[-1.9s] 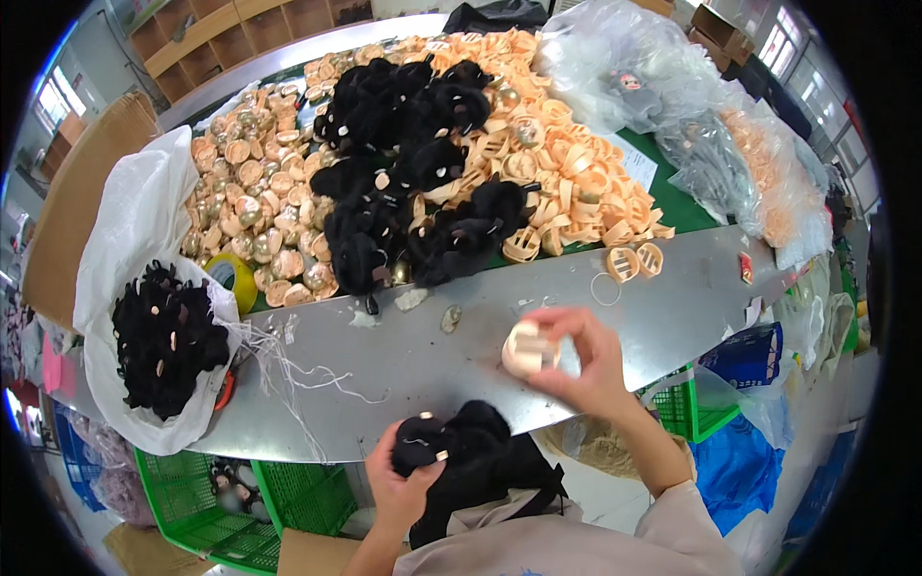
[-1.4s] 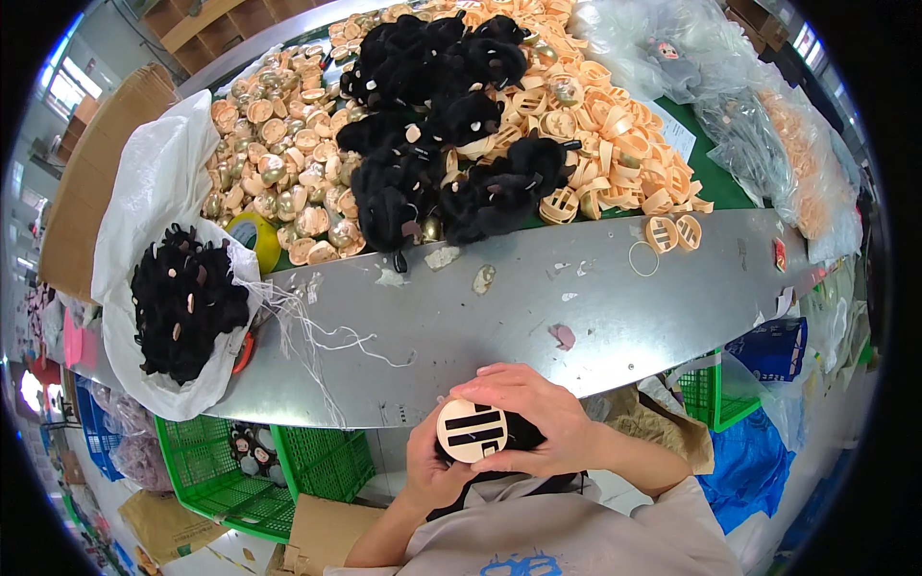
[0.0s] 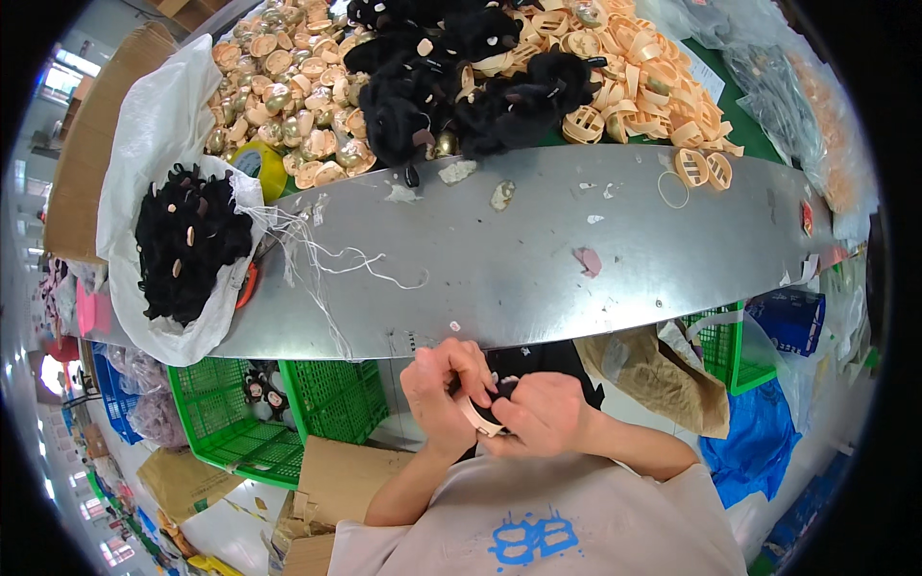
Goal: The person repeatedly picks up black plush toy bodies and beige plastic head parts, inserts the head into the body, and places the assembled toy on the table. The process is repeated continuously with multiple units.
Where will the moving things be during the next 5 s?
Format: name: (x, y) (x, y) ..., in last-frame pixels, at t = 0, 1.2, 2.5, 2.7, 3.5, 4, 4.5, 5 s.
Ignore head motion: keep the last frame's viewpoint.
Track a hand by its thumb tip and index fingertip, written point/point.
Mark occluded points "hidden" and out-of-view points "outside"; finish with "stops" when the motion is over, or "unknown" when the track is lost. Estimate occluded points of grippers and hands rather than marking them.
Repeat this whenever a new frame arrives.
black plush toy body: (498, 395) (481, 387) (499, 301) (483, 288) (485, 284) (473, 285) (475, 288) (466, 290)
beige slotted plastic disc: (480, 416) (520, 381) (532, 321) (525, 310) (510, 297) hidden hidden hidden
left hand: (412, 351)/(466, 391) (497, 396)/(499, 340) (496, 331)/(485, 334) (492, 324)/(469, 326) (497, 300)/(481, 306) (484, 302)/(468, 311) (501, 302)/(482, 306) (490, 308)/(475, 310)
right hand: (486, 417)/(505, 408) (515, 376)/(511, 378) (515, 339)/(531, 327) (501, 320)/(540, 319) (521, 281)/(499, 259) (502, 275)/(480, 262) (496, 268)/(483, 271) (479, 251)/(482, 272)

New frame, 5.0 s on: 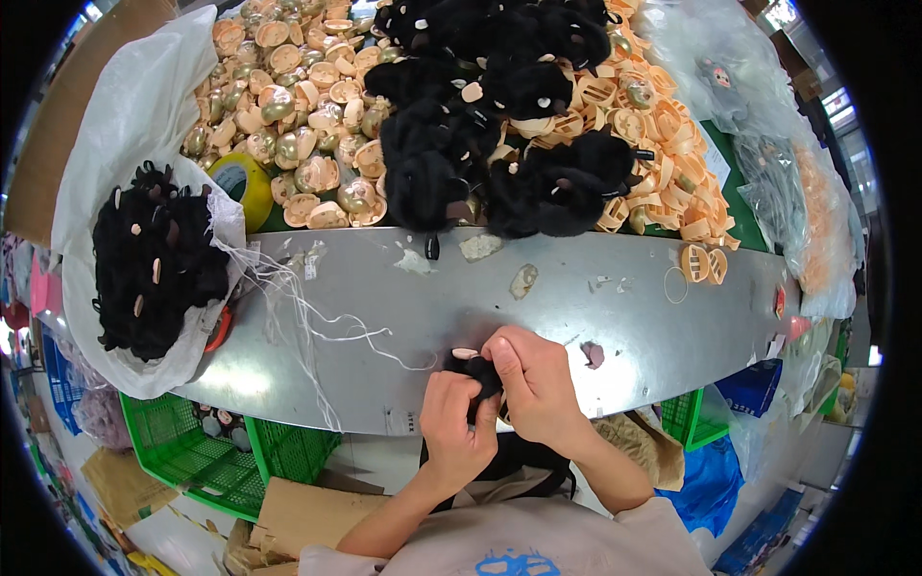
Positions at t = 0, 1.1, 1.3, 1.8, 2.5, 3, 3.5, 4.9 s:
black plush toy body: (474, 374) (504, 394) (498, 404) (466, 415) (409, 414) (409, 416) (117, 276) hidden
left hand: (494, 391)/(480, 394) (476, 423)/(457, 401) (478, 432)/(458, 388) (475, 425)/(453, 407) (391, 392)/(376, 375) (430, 455)/(408, 356) (134, 263)/(99, 236) (322, 205)/(292, 209)
right hand: (498, 341)/(493, 357) (493, 438)/(508, 378) (493, 442)/(506, 396) (488, 421)/(493, 378) (463, 427)/(436, 414) (454, 456)/(425, 442) (567, 378)/(566, 344) (583, 382)/(588, 361)

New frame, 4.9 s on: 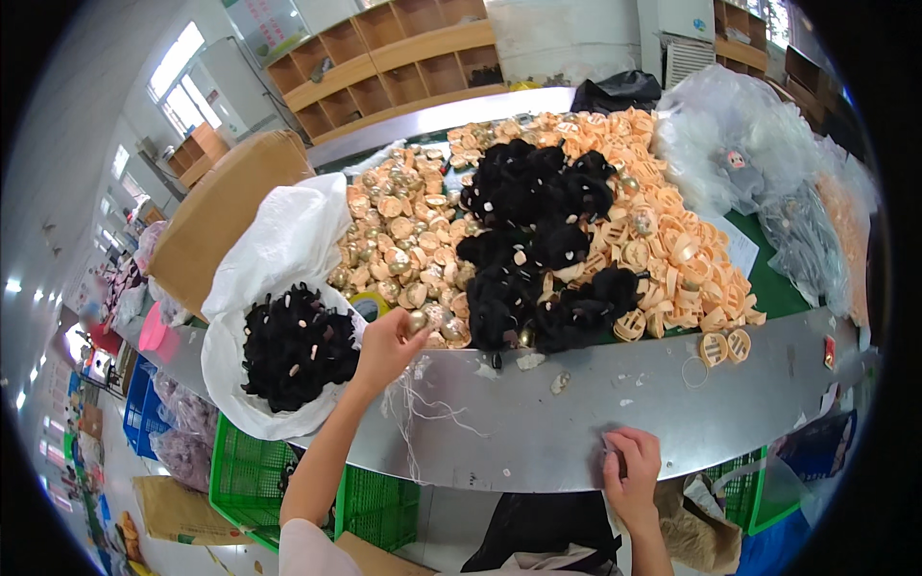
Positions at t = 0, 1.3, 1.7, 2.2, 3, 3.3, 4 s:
black plush toy body: (494, 312) (503, 450) (507, 475) (492, 477) (487, 481) (496, 483) (493, 487)
gold plastic doll face: (416, 321) (553, 465) (566, 469) (588, 486) (552, 495) (563, 503) (545, 503)
left hand: (428, 333)/(409, 333) (508, 462)/(506, 433) (507, 489)/(508, 460) (481, 485)/(487, 456) (493, 493)/(505, 467) (515, 497)/(510, 466) (493, 487)/(490, 473)
right hand: (611, 458)/(612, 440) (527, 465)/(528, 440) (536, 461)/(538, 461) (571, 481)/(580, 447) (533, 495)/(536, 474) (544, 499)/(555, 466) (520, 503)/(531, 481)

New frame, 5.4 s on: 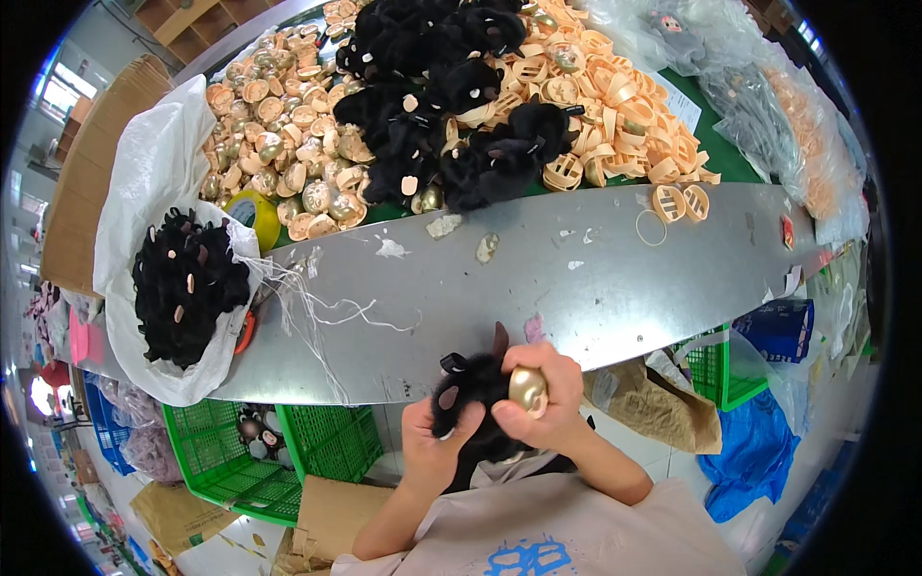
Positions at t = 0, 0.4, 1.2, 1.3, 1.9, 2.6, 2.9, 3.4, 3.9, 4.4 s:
black plush toy body: (473, 395) (476, 410) (472, 412) (468, 412) (464, 419) (455, 401) (463, 387) (439, 360) (457, 375) (467, 377)
gold plastic doll face: (529, 390) (521, 389) (512, 399) (507, 398) (495, 400) (499, 409) (493, 383) (472, 363) (506, 362) (517, 364)
left hand: (475, 403)/(476, 391) (463, 420)/(476, 382) (458, 431)/(483, 409) (468, 426)/(474, 408) (458, 446)/(468, 430) (468, 416)/(465, 401) (467, 397)/(453, 380) (444, 378)/(426, 363) (451, 414)/(442, 384) (440, 422)/(431, 383)
right hand: (487, 406)/(505, 368) (485, 406)/(495, 372) (478, 413)/(493, 373) (477, 413)/(490, 374) (483, 409)/(477, 376) (477, 422)/(482, 378) (472, 383)/(482, 349) (481, 351)/(464, 319) (503, 365)/(493, 325) (500, 354)/(483, 331)

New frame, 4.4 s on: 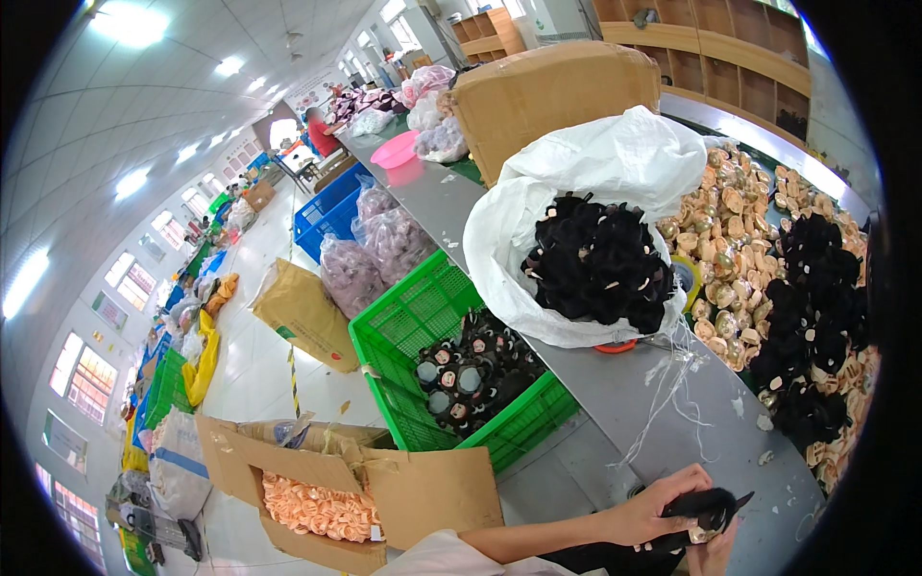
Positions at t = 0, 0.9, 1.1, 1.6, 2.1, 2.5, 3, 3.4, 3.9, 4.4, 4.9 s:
black plush toy body: (699, 513) (707, 539) (702, 543) (684, 552) (661, 569) outside (679, 557) (694, 547) (705, 545) (687, 531) (690, 533)
gold plastic doll face: (703, 533) (694, 555) (690, 560) hidden hidden hidden hidden hidden hidden hidden hidden
left hand: (699, 521)/(703, 497) (705, 532)/(702, 526) (704, 539)/(702, 536) (669, 556)/(677, 535) (663, 568)/(666, 542) (650, 575)/(665, 553) (670, 559)/(673, 537) (685, 556)/(691, 530) (709, 548)/(703, 527) (692, 534)/(686, 516) (692, 547)/(683, 527)
right hand: (712, 518)/(708, 498) (673, 565)/(708, 541) (667, 570)/(693, 546) (646, 568)/(702, 533) (651, 567)/outside outside (670, 563)/(686, 560) (691, 557)/(699, 551) (706, 549)/(711, 543) (655, 554)/(687, 541) (676, 556)/(688, 544)

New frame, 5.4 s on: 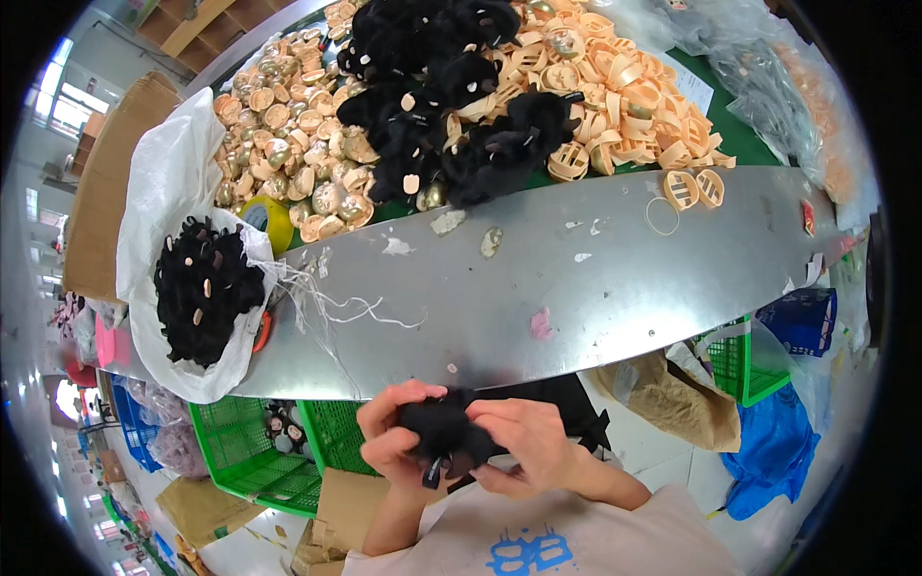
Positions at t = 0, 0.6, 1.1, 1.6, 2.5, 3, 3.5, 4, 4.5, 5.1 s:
black plush toy body: (448, 432) (476, 454) (468, 454) (485, 417) (512, 434) (522, 430) (446, 383) (464, 372) (496, 394) (484, 404)
beige slotted plastic disc: (681, 189) (681, 189) (681, 189) (681, 189) (681, 189) (681, 189) (672, 201) (661, 214) (534, 389) (502, 389)
left hand: (477, 456)/(407, 432) (484, 444)/(457, 429) (488, 451)/(447, 426) (500, 419)/(446, 386) (469, 438)/(491, 406) (501, 465)/(496, 399) (462, 405)/(427, 390) (473, 390)/(443, 363) (517, 406)/(499, 381) (514, 406)/(492, 390)
right hand: (475, 457)/(480, 421) (494, 443)/(491, 438) (476, 460)/(488, 447) (474, 435)/(497, 367) (500, 395)/(474, 395) (505, 387)/(495, 404) (636, 159)/(652, 149) (658, 235)/(665, 230) (527, 365)/(520, 361) (526, 348)/(503, 357)

